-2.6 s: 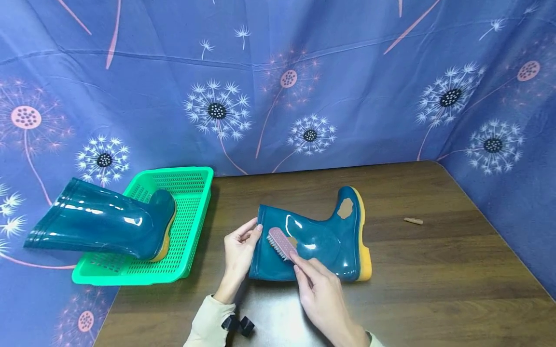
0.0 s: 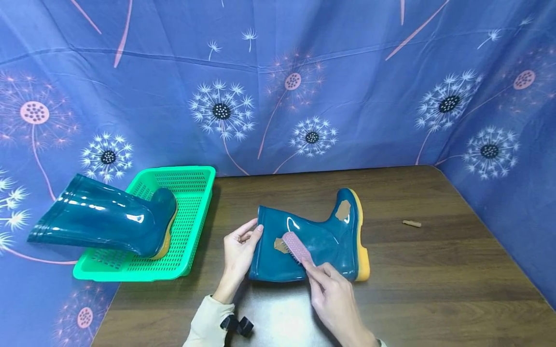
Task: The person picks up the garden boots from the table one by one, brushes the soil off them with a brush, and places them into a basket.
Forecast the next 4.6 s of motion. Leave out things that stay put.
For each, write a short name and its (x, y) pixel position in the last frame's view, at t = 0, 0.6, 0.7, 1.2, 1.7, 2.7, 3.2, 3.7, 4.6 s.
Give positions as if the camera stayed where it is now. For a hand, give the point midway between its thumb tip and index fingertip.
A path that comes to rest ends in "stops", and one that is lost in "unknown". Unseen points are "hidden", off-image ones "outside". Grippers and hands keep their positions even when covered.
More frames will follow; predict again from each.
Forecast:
pink scrubbing brush: (297, 250) (302, 248) (296, 247) (300, 251) (296, 251) (287, 251) (294, 249) (319, 239) (326, 237)
right hand: (309, 271) (313, 269) (309, 270) (314, 271) (310, 270) (303, 269) (310, 269) (331, 261) (335, 255)

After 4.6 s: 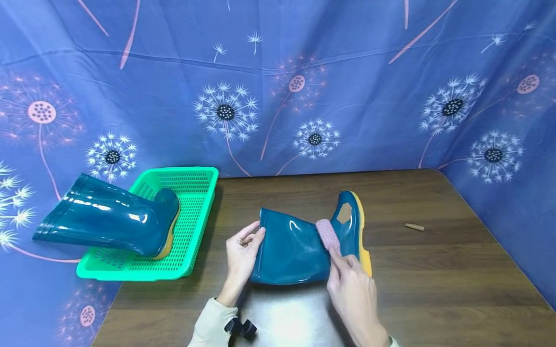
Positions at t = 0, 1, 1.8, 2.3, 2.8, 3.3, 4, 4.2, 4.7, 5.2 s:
teal rubber boot with yellow sole: (313, 249) (312, 248) (312, 249) (306, 247) (298, 246) stops
pink scrubbing brush: (329, 238) (351, 228) (368, 231) (359, 222) (330, 227) (343, 218) (341, 218) (331, 226) (331, 226) (336, 221)
left hand: (265, 227) (265, 227) (266, 227) (259, 223) (253, 222) stops
right hand: (338, 256) (364, 247) (378, 247) (372, 240) (346, 244) (356, 237) (356, 236) (349, 241) (352, 242) (355, 238)

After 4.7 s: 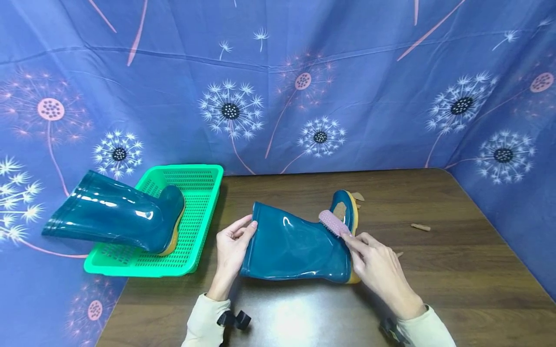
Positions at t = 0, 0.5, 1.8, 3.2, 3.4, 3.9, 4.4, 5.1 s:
pink scrubbing brush: (335, 226) (341, 220) (344, 218) (361, 215) (351, 217) (357, 222) (367, 221) (367, 222)
left hand: (258, 221) (258, 221) (258, 222) (258, 220) (259, 218) (267, 202) (303, 199) (295, 210)
right hand: (357, 242) (360, 238) (363, 234) (375, 233) (369, 236) (374, 236) (384, 234) (384, 234)

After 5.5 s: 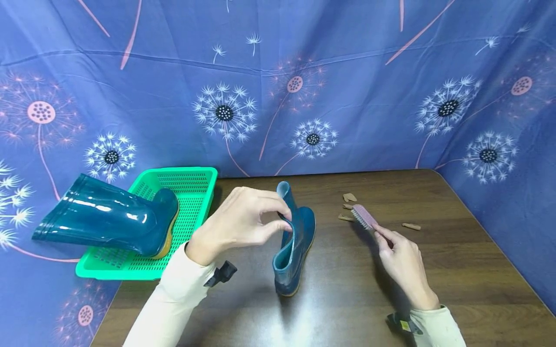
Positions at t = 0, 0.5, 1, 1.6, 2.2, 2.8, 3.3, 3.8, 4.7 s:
teal rubber boot with yellow sole: (294, 243) (303, 235) (296, 243) (320, 238) (313, 228) (295, 238) (299, 240) stops
pink scrubbing brush: (367, 220) (383, 219) (393, 219) (390, 217) (375, 216) (322, 221) (277, 233) (270, 235) (284, 228)
left hand: (296, 226) (304, 202) (304, 188) (330, 178) (276, 191) (247, 211) (248, 224) stops
right hand: (383, 232) (400, 231) (410, 229) (409, 229) (393, 226) (338, 236) (291, 248) (284, 253) (293, 246)

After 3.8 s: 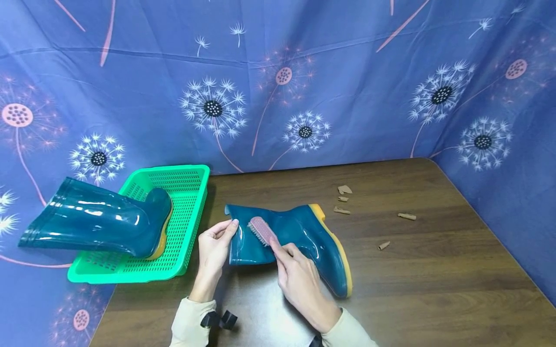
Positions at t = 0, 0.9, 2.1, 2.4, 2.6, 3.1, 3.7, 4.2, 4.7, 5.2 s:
pink scrubbing brush: (263, 232) (277, 224) (274, 224) (268, 233) (280, 228) (280, 233) (281, 231) (283, 234) stops
right hand: (278, 249) (287, 243) (286, 243) (282, 249) (289, 244) (291, 249) (293, 246) (293, 247) stops

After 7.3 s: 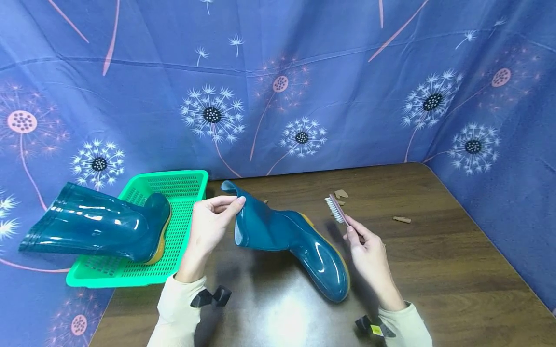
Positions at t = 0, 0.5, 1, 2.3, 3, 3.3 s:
teal rubber boot with yellow sole: (288, 236) (279, 242) (273, 245) (267, 243) (235, 215) (229, 219)
pink scrubbing brush: (338, 212) (356, 211) (366, 212) (356, 213) (299, 212) (268, 214)
left hand: (246, 200) (257, 187) (265, 180) (258, 184) (232, 165) (213, 158)
right hand: (353, 223) (372, 223) (384, 226) (373, 226) (316, 225) (285, 227)

